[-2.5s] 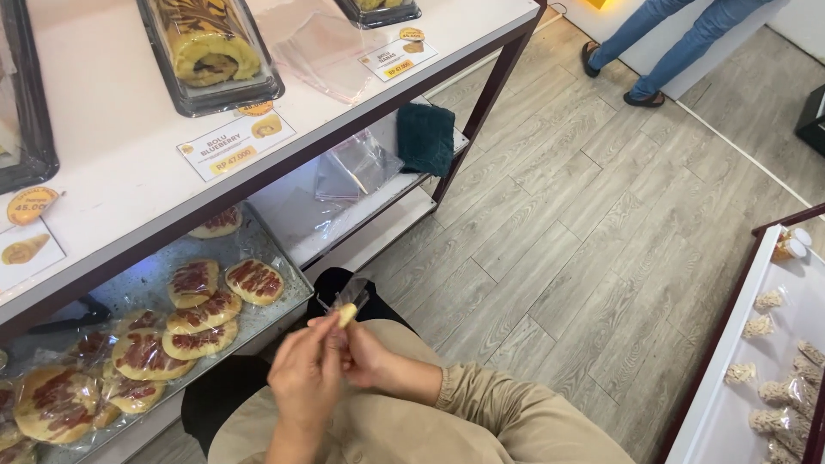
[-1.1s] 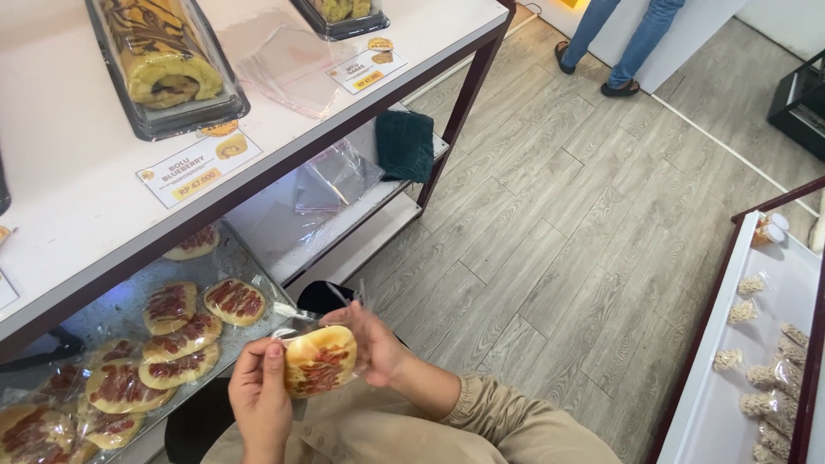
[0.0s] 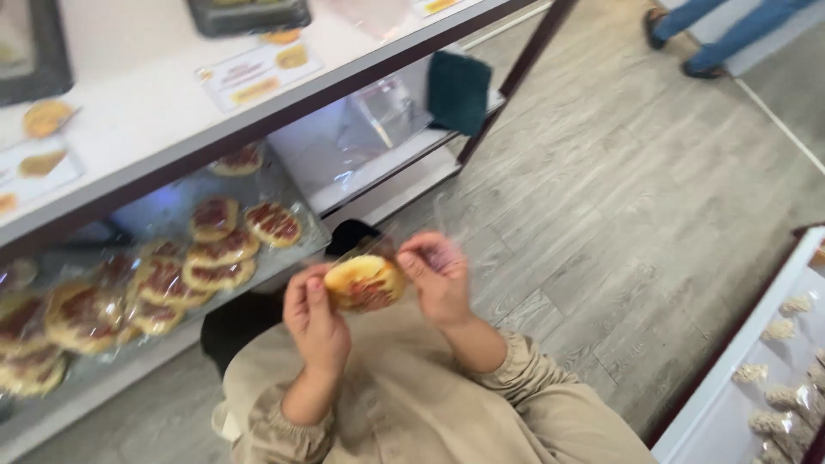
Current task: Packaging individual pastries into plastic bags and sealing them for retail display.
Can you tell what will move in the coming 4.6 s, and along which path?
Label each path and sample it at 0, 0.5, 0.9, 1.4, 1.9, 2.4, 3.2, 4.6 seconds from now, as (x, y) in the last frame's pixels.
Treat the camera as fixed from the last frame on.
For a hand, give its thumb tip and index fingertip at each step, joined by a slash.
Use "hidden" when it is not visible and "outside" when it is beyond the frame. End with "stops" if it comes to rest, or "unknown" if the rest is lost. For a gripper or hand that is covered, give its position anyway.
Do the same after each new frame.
bagged oval pastry with red topping: (363, 282) (361, 272) (360, 280) (362, 284) (360, 297) (367, 290) (335, 263) hidden
bunch of pink and clear plastic peel-off strips: (441, 258) (445, 249) (455, 259) (461, 281) (459, 296) (466, 289) (381, 245) (378, 244)
left hand: (308, 281)/(322, 273) (306, 281)/(315, 273) (307, 298)/(307, 287) (308, 300)/(294, 284) (301, 321)/(268, 333) (312, 303)/(309, 294) (295, 265)/(292, 265) (219, 172)/(218, 168)
right hand: (400, 251)/(404, 247) (407, 240)/(411, 238) (414, 251)/(427, 251) (420, 260)/(405, 269) (408, 279)/(406, 263) (408, 272)/(413, 255) (366, 236)/(376, 238) (353, 246)/(373, 258)

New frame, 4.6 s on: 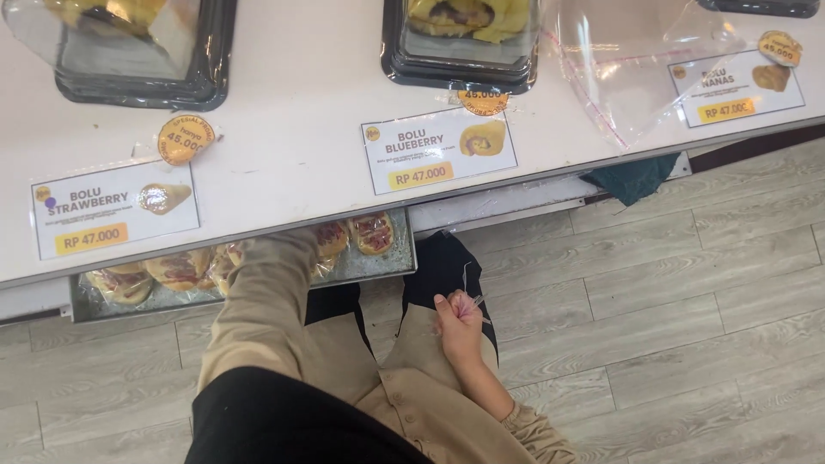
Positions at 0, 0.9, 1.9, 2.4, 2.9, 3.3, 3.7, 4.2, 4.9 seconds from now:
bagged oval pastry with red topping: hidden (329, 429) (364, 406) (363, 406) outside (331, 460) (357, 451) (378, 413) (399, 376)
bunch of pink and clear plastic peel-off strips: (463, 305) (359, 417) (382, 368) (423, 401) outside outside (458, 344) (427, 325) (422, 416)
left hand: (336, 183)/(337, 177) (332, 394)/(331, 375) (355, 413)/(362, 381) (341, 425)/(355, 393) outside/(299, 455) outside/(326, 458) outside/(335, 451) (382, 386)/(378, 370) (381, 353)/(386, 342)
right hand: (437, 294)/(452, 318) (339, 397)/(336, 386) (368, 350)/(369, 353) (401, 395)/(398, 367) (318, 463)/(315, 459) (329, 451)/(330, 448) (431, 358)/(432, 357) (432, 310)/(409, 305) (430, 344)/(389, 337)

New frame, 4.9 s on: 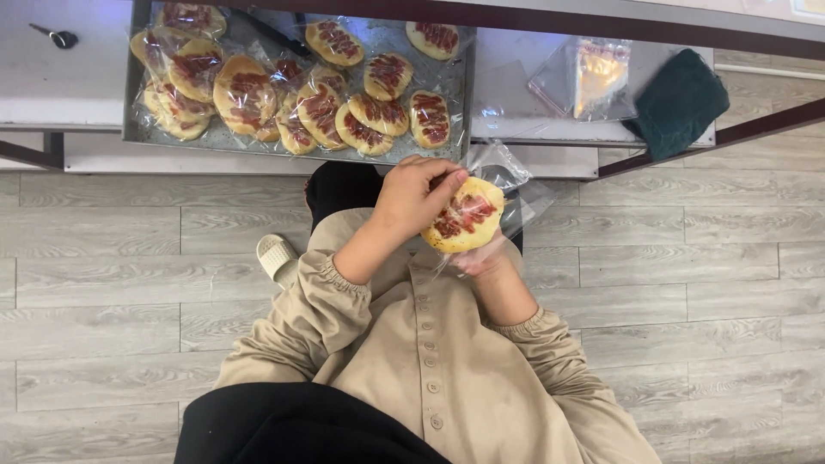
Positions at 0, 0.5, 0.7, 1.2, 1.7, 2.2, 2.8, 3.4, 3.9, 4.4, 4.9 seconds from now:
bagged oval pastry with red topping: (464, 214) (459, 204) (476, 189) (475, 204) (478, 211) (468, 205) (436, 174) hidden hidden (370, 75) (370, 75)
bagged oval pastry with red topping: (433, 37) (433, 37) (433, 37) (433, 37) (433, 37) (433, 37) (433, 37) hidden hidden (495, 188) (505, 198)
bunch of pink and clear plastic peel-off strips: (472, 260) (552, 209) (570, 215) (578, 223) (575, 250) (548, 243) (511, 203) (517, 207) (519, 196) (524, 209) (561, 276)
left hand: (464, 176)/(464, 174) (422, 167)/(438, 164) (424, 176)/(433, 167) (423, 192)/(422, 187) (415, 202)/(432, 206) (418, 193)/(420, 177) (423, 149)/(425, 146) (373, 77)/(368, 69) (425, 92)/(418, 84) (503, 166)/(501, 114) (504, 175)/(510, 164)
right hand: (498, 191)/(453, 189) (508, 194)/(517, 182) (525, 190)/(527, 187) (540, 194)/(553, 198) (536, 203)/(525, 203) (515, 212)/(526, 195) (498, 195)/(488, 201) (520, 195)/(499, 219) (508, 188)/(498, 211) (485, 196)/(502, 183) (514, 243)/(530, 236)

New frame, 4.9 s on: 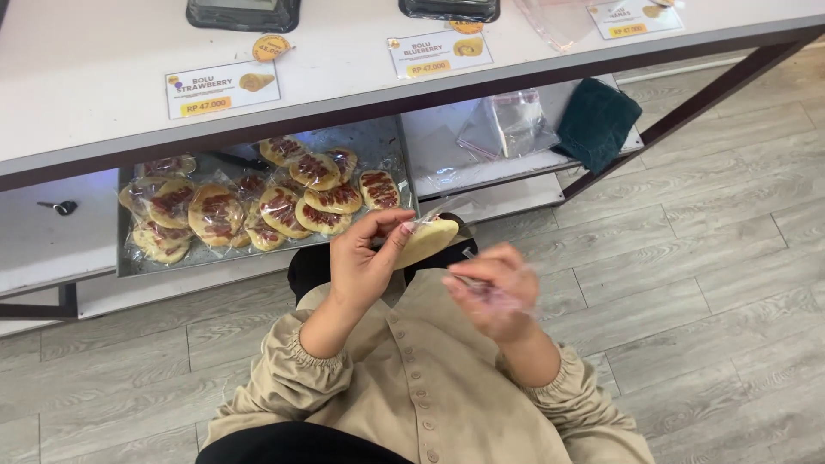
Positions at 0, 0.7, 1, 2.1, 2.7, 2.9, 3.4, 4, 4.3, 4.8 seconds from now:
bagged oval pastry with red topping: (423, 242) (431, 259) (435, 268) (436, 255) (412, 246) (414, 247) (434, 239) (422, 258) (387, 288) (314, 263)
bunch of pink and clear plastic peel-off strips: (492, 298) (434, 244) (568, 180) (455, 299) (494, 235) (503, 223) (522, 215) (531, 231) (520, 247) (477, 228)
left hand: (411, 223)/(413, 214) (414, 252)/(421, 246) (423, 246)/(425, 230) (433, 213)/(437, 207) (380, 213)/(392, 216) (377, 218)/(388, 217) (381, 224)/(390, 218) (387, 248)/(386, 243) (365, 268)/(347, 259) (332, 248)/(330, 224)
right hand: (444, 279)/(454, 269) (430, 224)/(438, 225) (529, 190)/(533, 195) (461, 230)/(427, 228) (486, 235)/(471, 210) (467, 216)/(468, 212) (484, 203)/(483, 204) (489, 215)/(493, 217) (471, 229)/(487, 229) (447, 216)/(436, 198)

